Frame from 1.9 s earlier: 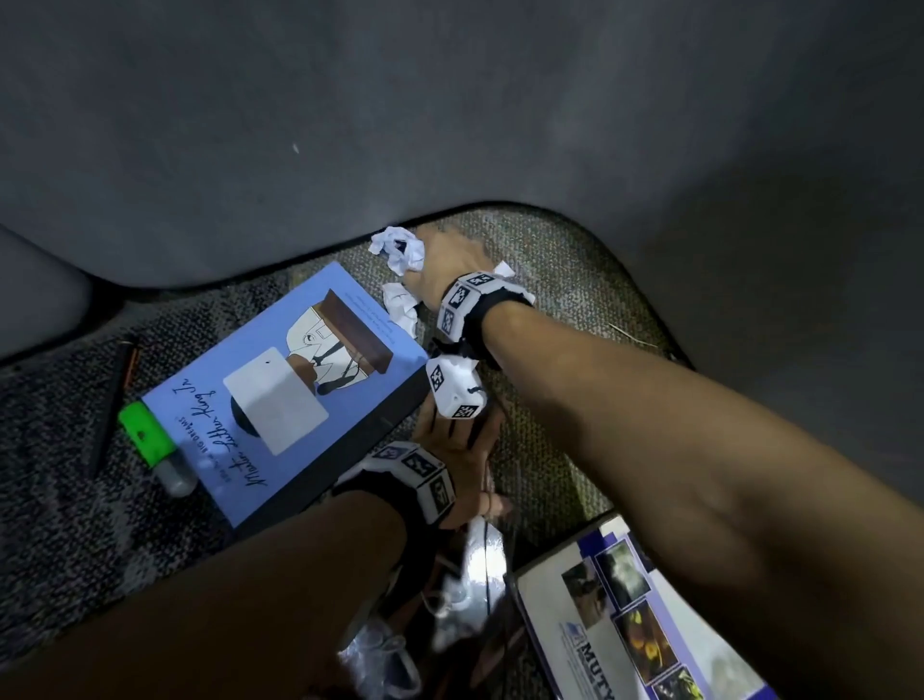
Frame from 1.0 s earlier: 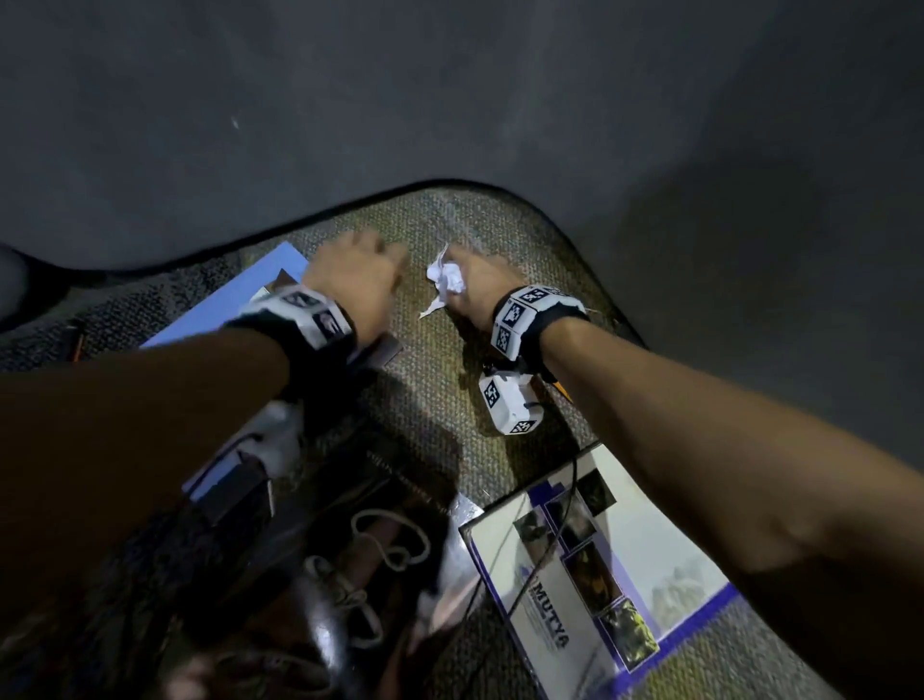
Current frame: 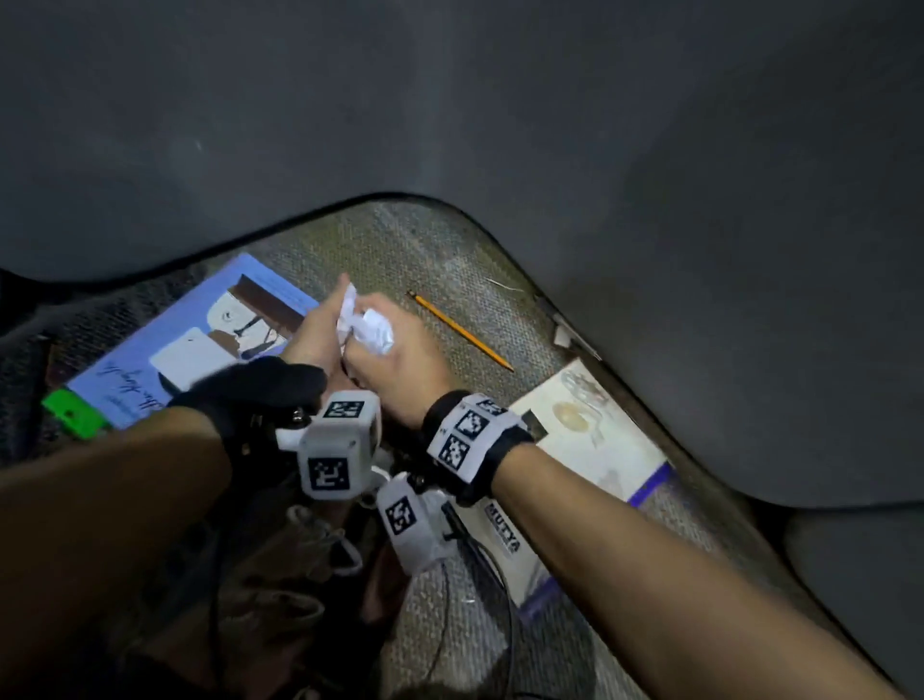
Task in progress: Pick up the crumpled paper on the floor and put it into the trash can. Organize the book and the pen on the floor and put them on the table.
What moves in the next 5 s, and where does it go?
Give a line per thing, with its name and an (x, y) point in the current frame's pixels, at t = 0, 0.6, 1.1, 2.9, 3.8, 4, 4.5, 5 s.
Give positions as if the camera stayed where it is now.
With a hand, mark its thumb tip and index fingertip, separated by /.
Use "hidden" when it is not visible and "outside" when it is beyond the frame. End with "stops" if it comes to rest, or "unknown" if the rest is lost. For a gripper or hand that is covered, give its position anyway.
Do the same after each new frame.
crumpled white paper ball: (371, 331) (295, 312) outside outside hidden hidden hidden hidden
small crumpled white paper: (346, 310) (281, 342) outside outside hidden hidden hidden hidden
left hand: (350, 275)/(379, 315) (303, 278)/(308, 307) outside outside unknown
right hand: (341, 347)/(343, 329) (281, 353)/(301, 270) (17, 397)/outside outside outside outside (63, 362)/(43, 350) (430, 494)/(415, 472)

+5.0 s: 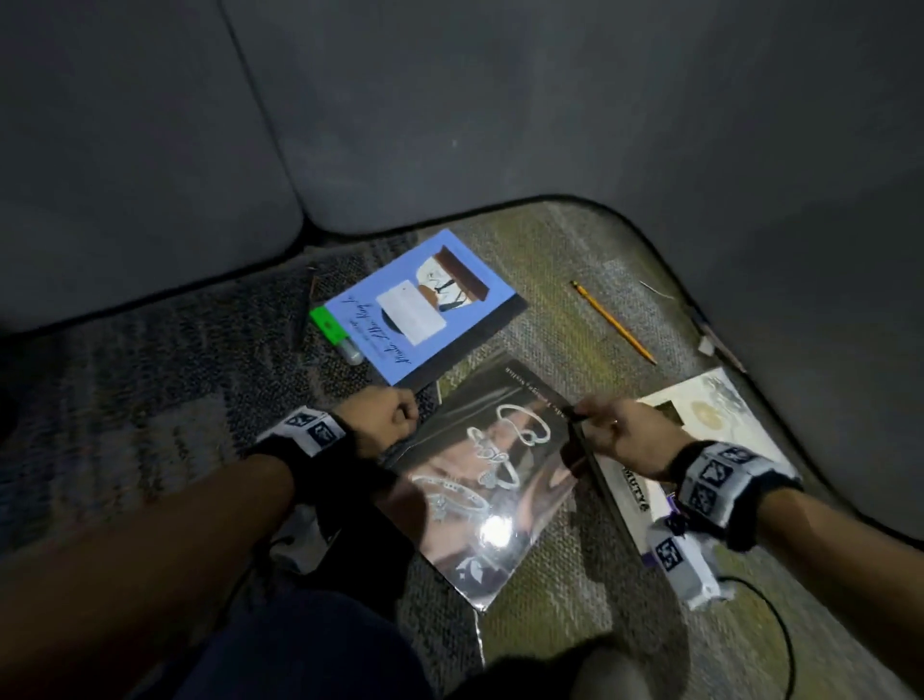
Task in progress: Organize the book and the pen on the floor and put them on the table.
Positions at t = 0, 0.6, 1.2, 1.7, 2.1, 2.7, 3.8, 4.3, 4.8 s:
blue illustrated book: (424, 307) (424, 307) (424, 307) (424, 307) (424, 307) (431, 311) (589, 439) stops
glossy jewelry magazine: (481, 476) (485, 490) (478, 485) (546, 419) (625, 414) (707, 409) (691, 406) stops
white and purple MUTYA book: (693, 433) (691, 448) (671, 456) (480, 506) (525, 434) (598, 437) (546, 508) (542, 507) (538, 507)
green highlighter: (333, 332) (333, 332) (333, 332) (333, 332) (333, 332) (333, 332) (333, 332) (330, 275) (285, 292)
black pen with orange clip: (308, 306) (308, 306) (308, 306) (308, 306) (308, 306) (308, 306) (308, 306) (238, 325) hidden
left hand: (415, 424)/(410, 421) (463, 510)/(420, 410) (439, 472)/(427, 452) (466, 500)/(459, 443) (488, 383)/(492, 377) (397, 340)/(369, 274) (426, 329)/(408, 316) (331, 302)/(302, 294) (288, 336)/(267, 307)
right hand: (587, 441)/(573, 423) (626, 423)/(656, 394) (692, 458)/(680, 463) (526, 505)/(571, 493) (555, 458)/(552, 462) (650, 462)/(635, 439) (617, 452)/(611, 456) (617, 457)/(606, 456) (617, 452)/(626, 467)

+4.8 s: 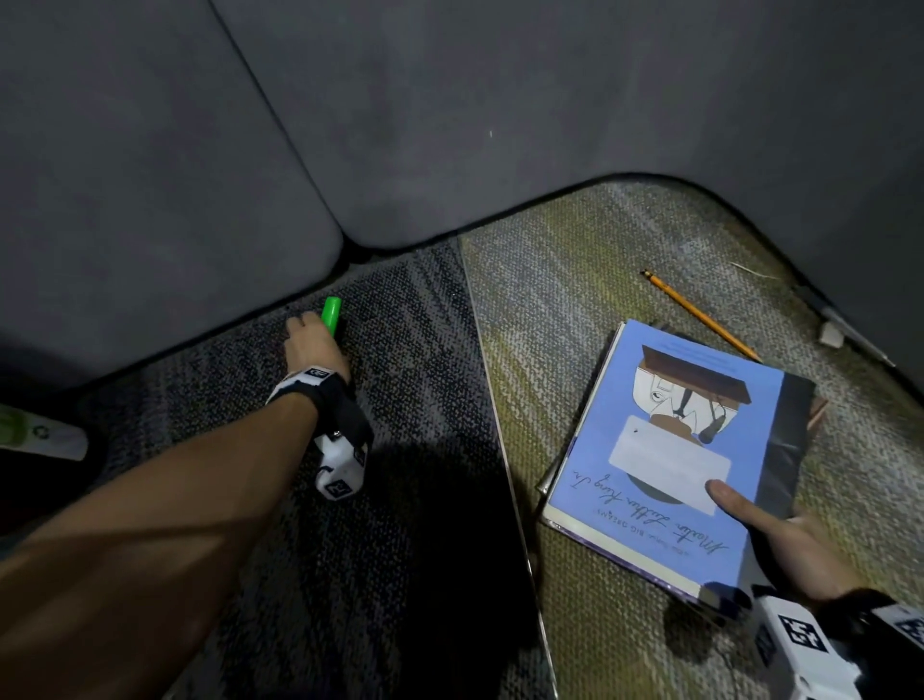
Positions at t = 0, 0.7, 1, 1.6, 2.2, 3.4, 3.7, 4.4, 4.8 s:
blue illustrated book: (679, 455) (668, 454) (668, 459) (666, 457) (665, 455) (650, 468) (662, 458) (676, 448) (674, 420)
glossy jewelry magazine: (817, 414) (834, 415) (836, 412) (826, 420) (818, 421) (819, 419) (819, 419) (843, 392) (837, 365)
white and purple MUTYA book: (621, 559) (622, 555) (625, 557) (633, 557) (630, 554) (620, 554) (623, 556) (632, 561) (625, 528)
green highlighter: (331, 315) (671, 293) (784, 332) (883, 345) (884, 352) outside outside (527, 385) (479, 403)
yellow pencil: (700, 315) (700, 315) (700, 315) (772, 338) (853, 364) (903, 359) (919, 358) (512, 424) (479, 421)
silver pen: (852, 332) (852, 332) (852, 332) (852, 332) (852, 332) hidden hidden (534, 455) (502, 471)
small white eraser: (832, 335) (832, 335) (832, 335) hidden hidden hidden hidden (522, 428) hidden
left hand: (337, 360)/(315, 332) (641, 313)/(624, 292) (687, 332)/(720, 322) (800, 331)/(856, 318) (796, 374)/(854, 335) (850, 413)/(850, 394) (864, 365)/(855, 345) (549, 406)/(545, 416) (510, 427)/(507, 439)
right hand: (720, 483)/(735, 504) (715, 489)/(710, 471) (718, 489)/(718, 464) (716, 489)/(719, 462) (711, 488)/(719, 470) (706, 487)/(707, 469) (714, 484)/(716, 466) (738, 484)/(721, 452) (723, 450)/(752, 445)

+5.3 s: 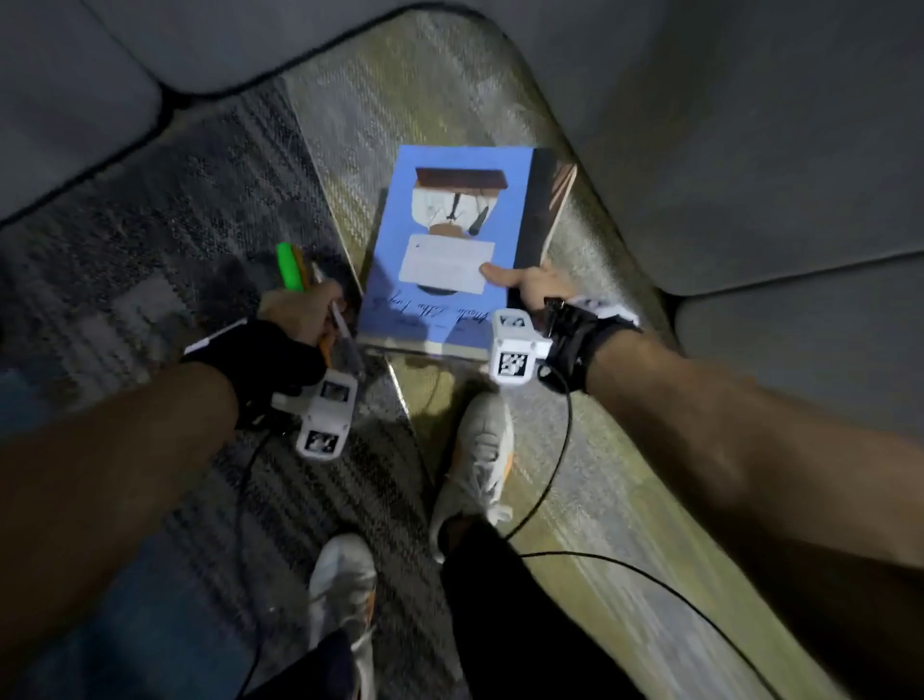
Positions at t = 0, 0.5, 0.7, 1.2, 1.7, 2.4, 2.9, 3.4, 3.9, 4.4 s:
blue illustrated book: (456, 248) (413, 40) hidden hidden hidden hidden hidden hidden hidden hidden
glossy jewelry magazine: (563, 185) outside hidden hidden hidden hidden hidden hidden hidden hidden
left hand: (335, 287)/(339, 307) outside unknown

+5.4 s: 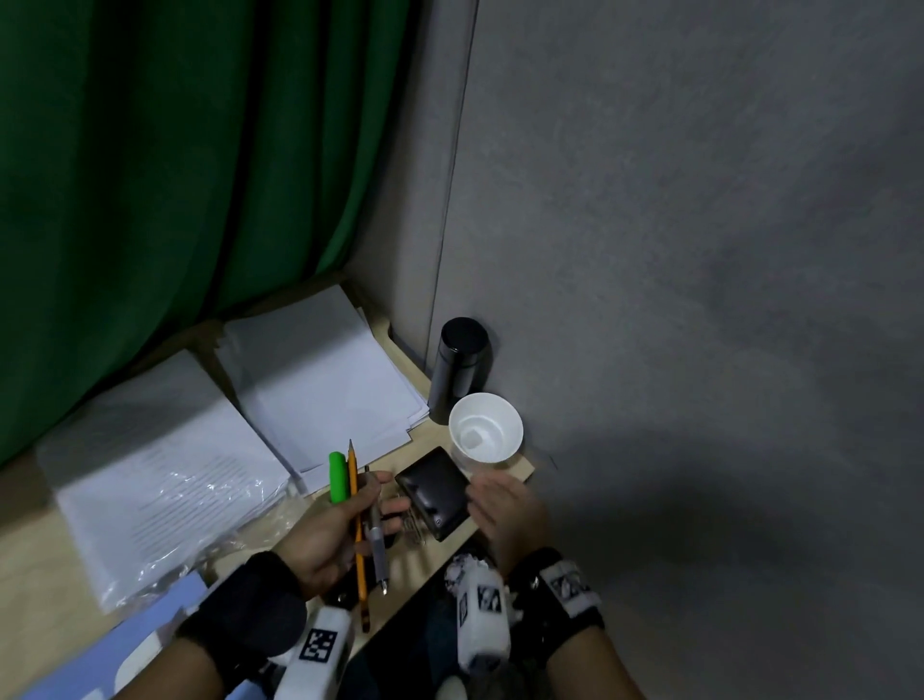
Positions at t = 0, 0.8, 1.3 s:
green highlighter: (339, 479) (457, 406) (497, 389)
yellow pencil: (357, 530) (471, 409) (511, 383)
silver pen: (375, 541) (480, 417) hidden
left hand: (380, 478)/(395, 476) (489, 410)/(496, 437) (518, 391)/(517, 388)
right hand: (473, 466)/(469, 467) (477, 470)/(468, 456) (562, 556)/(547, 558)

